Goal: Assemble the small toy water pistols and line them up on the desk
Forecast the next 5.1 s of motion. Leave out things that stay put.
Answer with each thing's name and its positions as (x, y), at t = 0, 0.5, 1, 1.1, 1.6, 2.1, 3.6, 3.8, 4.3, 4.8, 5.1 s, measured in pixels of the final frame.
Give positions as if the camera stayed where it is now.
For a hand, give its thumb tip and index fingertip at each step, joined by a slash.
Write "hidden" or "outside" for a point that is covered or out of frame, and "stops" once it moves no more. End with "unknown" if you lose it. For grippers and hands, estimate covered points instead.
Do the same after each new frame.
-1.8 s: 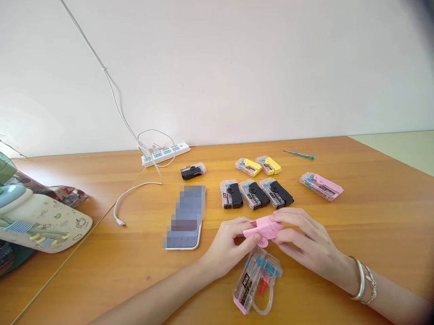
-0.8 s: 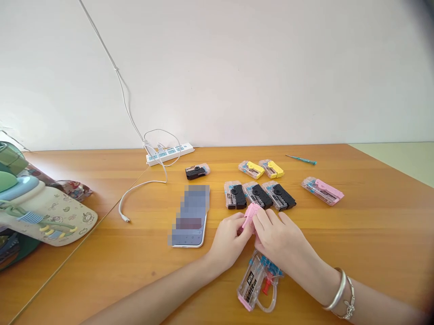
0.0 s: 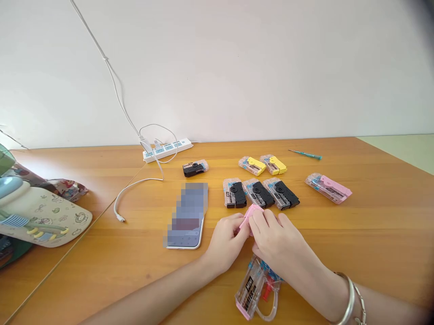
pink plastic pistol grip shell: (252, 214) (251, 213) (253, 215) (254, 215) (261, 221) (261, 233) (253, 239) (254, 240) (253, 238) (251, 234) (254, 231)
left hand: (252, 219)/(246, 240) (249, 217)/(240, 234) (253, 218)/(247, 239) (256, 221)/(257, 239) (262, 233)/(273, 236) (247, 231)/(270, 235) (255, 226)/(245, 241) (254, 226)/(246, 243) (255, 226)/(251, 245) (252, 221)/(260, 241) (254, 224)/(265, 234)
right hand: (260, 231)/(256, 223) (259, 224)/(254, 222) (270, 216)/(270, 227) (274, 217)/(270, 224) (271, 218)/(265, 219) (274, 227)/(262, 225) (261, 232)/(262, 233) (261, 231)/(262, 234) (262, 225)/(259, 223) (274, 222)/(273, 227) (270, 226)/(270, 230)

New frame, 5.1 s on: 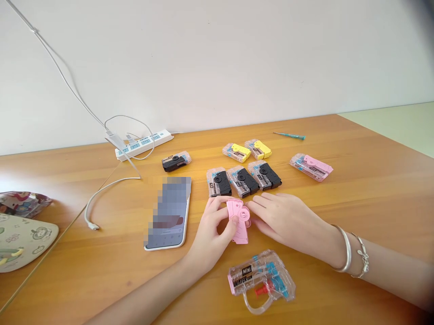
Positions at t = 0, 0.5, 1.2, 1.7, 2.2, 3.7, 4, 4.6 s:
left hand: (237, 214)/(250, 223) (237, 210)/(247, 217) (240, 212)/(241, 229) (245, 220)/(247, 231) (243, 222)/(240, 235) (246, 223)/(252, 225) (249, 225)/(251, 233) (247, 223)/(251, 231)
right hand: (254, 213)/(256, 217) (253, 209)/(253, 212) (250, 218)/(244, 221) (248, 220)/(251, 222) (243, 219)/(260, 232) (253, 200)/(247, 204) (249, 206)/(247, 206) (248, 209)/(247, 207)

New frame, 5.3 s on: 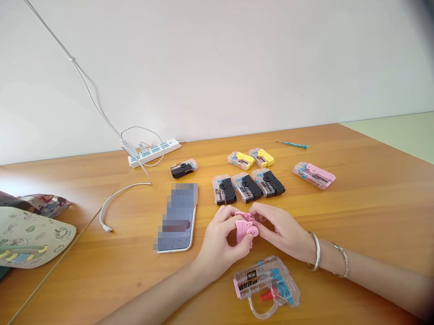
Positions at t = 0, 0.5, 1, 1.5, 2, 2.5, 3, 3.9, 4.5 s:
pink plastic pistol grip shell: (245, 227) (245, 228) (242, 222) (261, 206) (260, 200) (265, 205) (263, 210) (256, 210) (254, 227)
clear water pistol body with pink tip: (267, 282) (267, 282) (267, 282) (267, 282) (271, 286) (257, 240) (232, 217) stops
left hand: (250, 233)/(253, 238) (250, 233)/(251, 245) (248, 225)/(254, 224) (246, 229)/(254, 212) (282, 318)/(284, 266) (262, 242)/(251, 220) (233, 202)/(240, 202) (237, 208)/(235, 203) (239, 212)/(237, 213)
right hand: (249, 221)/(255, 229) (249, 223)/(256, 230) (250, 223)/(246, 215) (262, 197)/(257, 198) (256, 204)/(252, 193) (254, 208)/(261, 199) (255, 198)/(245, 200) (251, 220)/(246, 209) (247, 237)/(242, 221)

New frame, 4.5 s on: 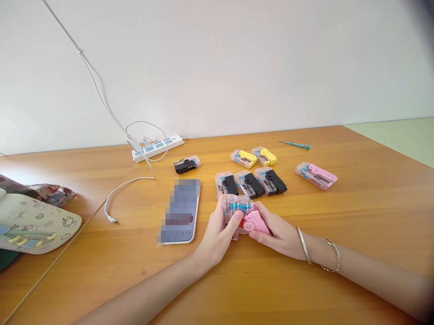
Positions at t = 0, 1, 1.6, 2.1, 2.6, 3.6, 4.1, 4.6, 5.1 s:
pink plastic pistol grip shell: (256, 223) (260, 227) (258, 226) (259, 225) (265, 235) hidden hidden (301, 179) (301, 179)
clear water pistol body with pink tip: (237, 211) (241, 216) (242, 217) (245, 218) (248, 224) hidden hidden (291, 178) (291, 178)
black and clear water pistol: (270, 181) (270, 181) (270, 181) (270, 181) (270, 181) (270, 181) (275, 184) (274, 197) (256, 223)
left hand: (242, 207)/(240, 209) (243, 213)/(242, 215) (244, 213)/(244, 215) (249, 223)/(246, 225) (251, 222)/(247, 213) (246, 242)/(258, 245) (247, 243)/(260, 248) (246, 225)/(254, 221) (250, 223)/(247, 205)
right hand: (249, 232)/(244, 216) (250, 235)/(234, 211) (249, 230)/(241, 218) (250, 231)/(247, 219) (253, 252)/(236, 208) unknown

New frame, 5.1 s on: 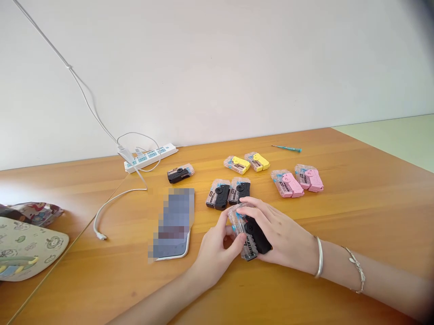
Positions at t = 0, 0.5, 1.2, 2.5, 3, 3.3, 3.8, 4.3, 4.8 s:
black and clear water pistol: (250, 233) (244, 232) (243, 251) (239, 234) (243, 234) (244, 246) (253, 253) (251, 256) (250, 250)
left hand: (243, 233)/(241, 213) (246, 232)/(242, 218) (249, 237)/(245, 231) (237, 215)/(243, 213) (236, 216)/(236, 202) (242, 227)/(247, 207) (252, 238)/(243, 224) (251, 238)/(244, 226) (246, 237)/(244, 226)
right hand: (255, 244)/(239, 215) (280, 229)/(240, 216) (260, 238)/(240, 231) (258, 214)/(241, 208) (261, 212)/(242, 205) (258, 222)/(241, 213) (257, 219)/(242, 221) (257, 231)/(249, 224) (255, 225)/(248, 214)

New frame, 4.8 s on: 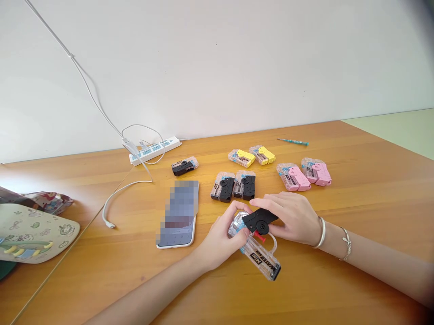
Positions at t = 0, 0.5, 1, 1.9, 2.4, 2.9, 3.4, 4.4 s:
black and clear water pistol: (256, 240) (254, 237) (255, 238) (257, 244) (258, 244) (257, 239) (250, 212) (249, 198)
left hand: (252, 228)/(250, 217) (251, 227)/(245, 215) (250, 236)/(248, 222) (252, 234)/(248, 221) (253, 238)/(249, 224) (256, 234)/(250, 219) (239, 219)/(240, 205) (227, 212)/(224, 185)
right hand: (261, 216)/(253, 205) (257, 222)/(251, 209) (263, 226)/(254, 214) (255, 228)/(247, 219) (257, 232)/(252, 221) (259, 224)/(252, 211) (263, 220)/(254, 202) (265, 211)/(254, 197)

